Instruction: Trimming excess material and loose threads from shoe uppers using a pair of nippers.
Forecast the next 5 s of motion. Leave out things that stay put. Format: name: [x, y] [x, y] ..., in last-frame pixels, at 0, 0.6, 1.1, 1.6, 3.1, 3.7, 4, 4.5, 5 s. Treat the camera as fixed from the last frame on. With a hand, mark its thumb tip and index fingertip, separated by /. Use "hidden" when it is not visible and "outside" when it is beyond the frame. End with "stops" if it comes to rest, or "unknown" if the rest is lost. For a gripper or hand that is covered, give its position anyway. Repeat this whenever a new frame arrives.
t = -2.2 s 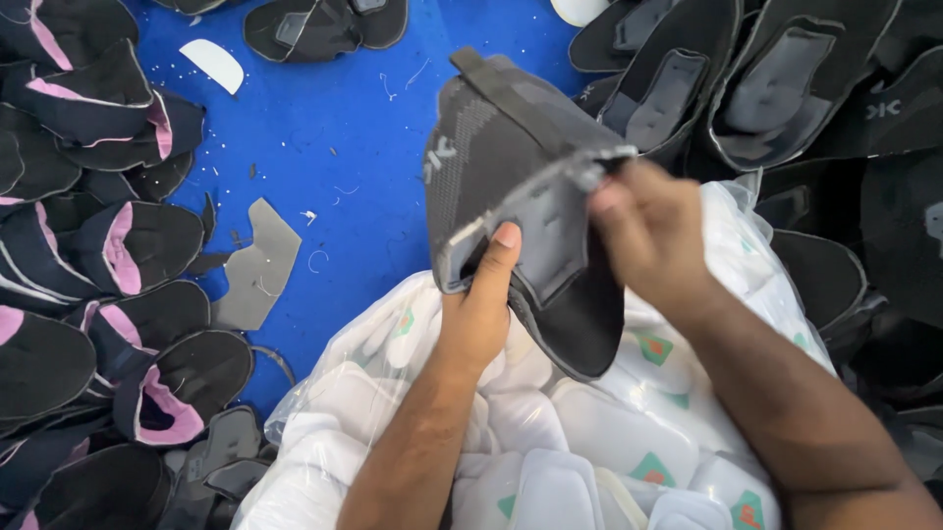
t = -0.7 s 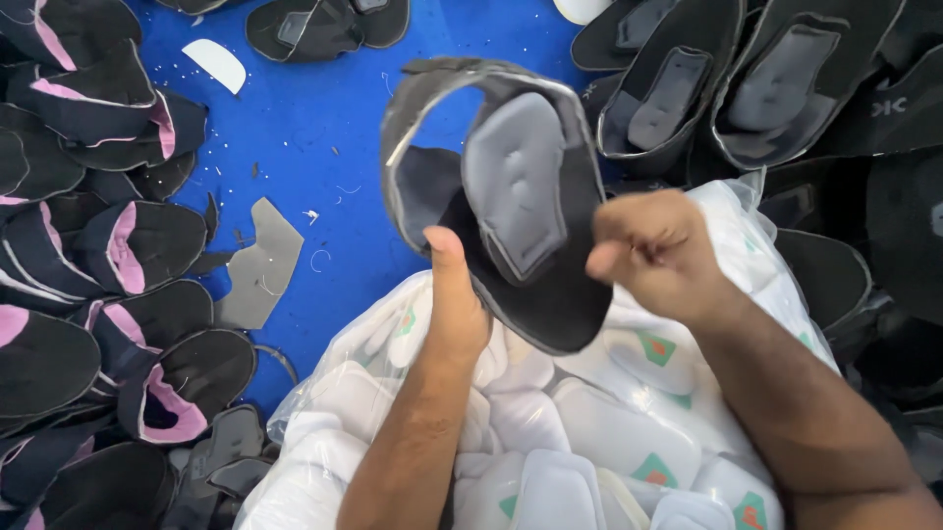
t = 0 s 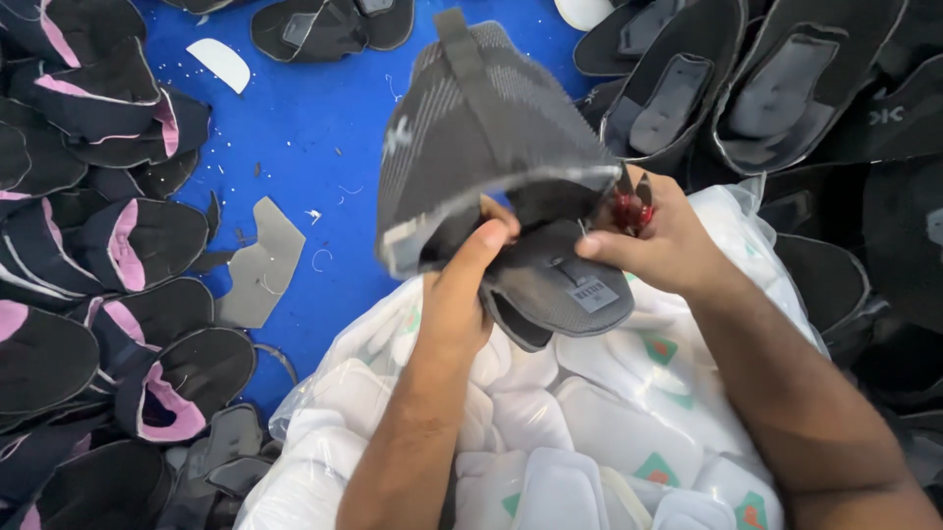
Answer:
black and gray shoe upper: [501, 184] [485, 154] [431, 142] [401, 144] [439, 137] [427, 132] [417, 127] [379, 132] [376, 134]
red-handled thread nippers: [634, 206] [718, 133] [583, 227] [623, 175] [580, 208] [567, 207] [568, 199] [583, 196] [575, 202]
left hand: [487, 236]/[497, 211] [528, 230]/[505, 180] [489, 210]/[448, 166] [471, 206]/[421, 155] [518, 228]/[477, 142] [522, 228]/[481, 140] [511, 219]/[463, 139] [485, 207]/[419, 133] [494, 210]/[415, 134]
right hand: [588, 252]/[572, 195] [665, 132]/[674, 109] [566, 234]/[558, 219] [586, 189]/[591, 149] [566, 241]/[605, 207] [552, 234]/[589, 208] [560, 229]/[581, 222] [560, 214]/[594, 184] [558, 226]/[592, 196]

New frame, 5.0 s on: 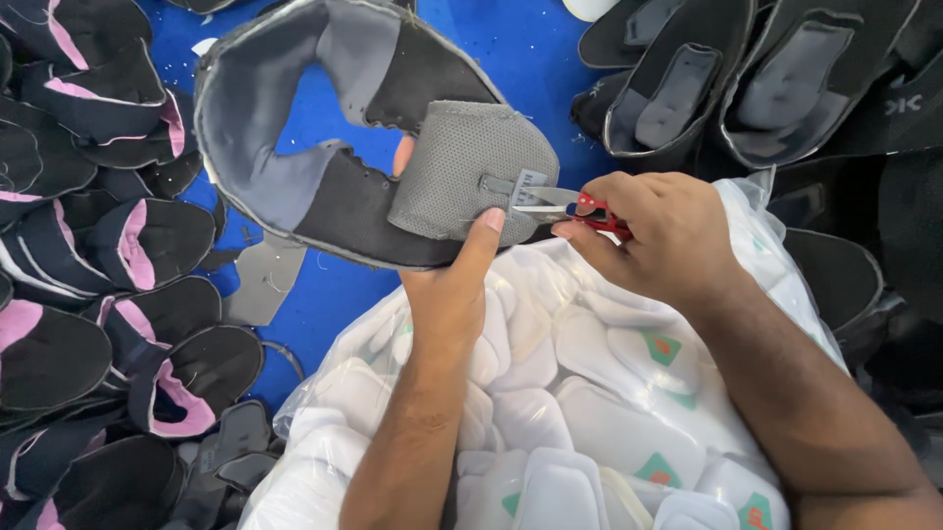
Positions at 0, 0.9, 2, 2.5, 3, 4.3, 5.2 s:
black and gray shoe upper: [376, 144] [400, 146] [427, 140] [423, 145] [451, 151] [394, 163] [374, 165]
red-handled thread nippers: [575, 208] [628, 200] [598, 215] [655, 200] [589, 221] [559, 219] [559, 214]
left hand: [494, 217]/[415, 144] [504, 226]/[433, 141] [540, 239]/[490, 155] [528, 223]/[466, 153] [535, 236]/[489, 159] [503, 226]/[424, 162] [504, 234]/[430, 169]
right hand: [558, 232]/[591, 201] [615, 198]/[630, 196] [565, 236]/[572, 231] [632, 212]/[625, 203] [579, 245]/[613, 210] [543, 251]/[576, 216] [549, 247]/[573, 213]

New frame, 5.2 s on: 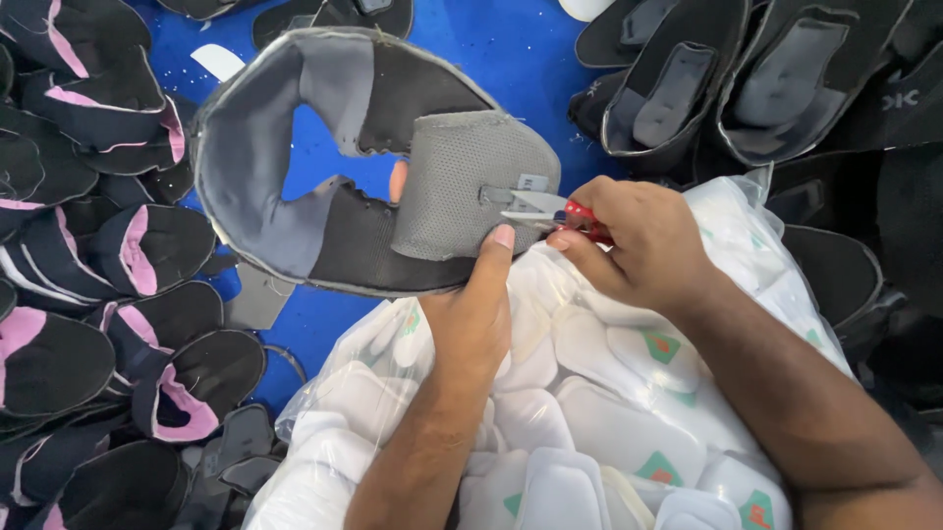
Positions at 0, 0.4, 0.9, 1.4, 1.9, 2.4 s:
black and gray shoe upper: [376, 165] [380, 169] [387, 165] [394, 162] [390, 160] [401, 160]
left hand: [506, 234]/[432, 169] [481, 231]/[407, 170] [498, 229]/[415, 165] [512, 234]/[420, 164] [512, 230]/[421, 156] [513, 234]/[436, 161]

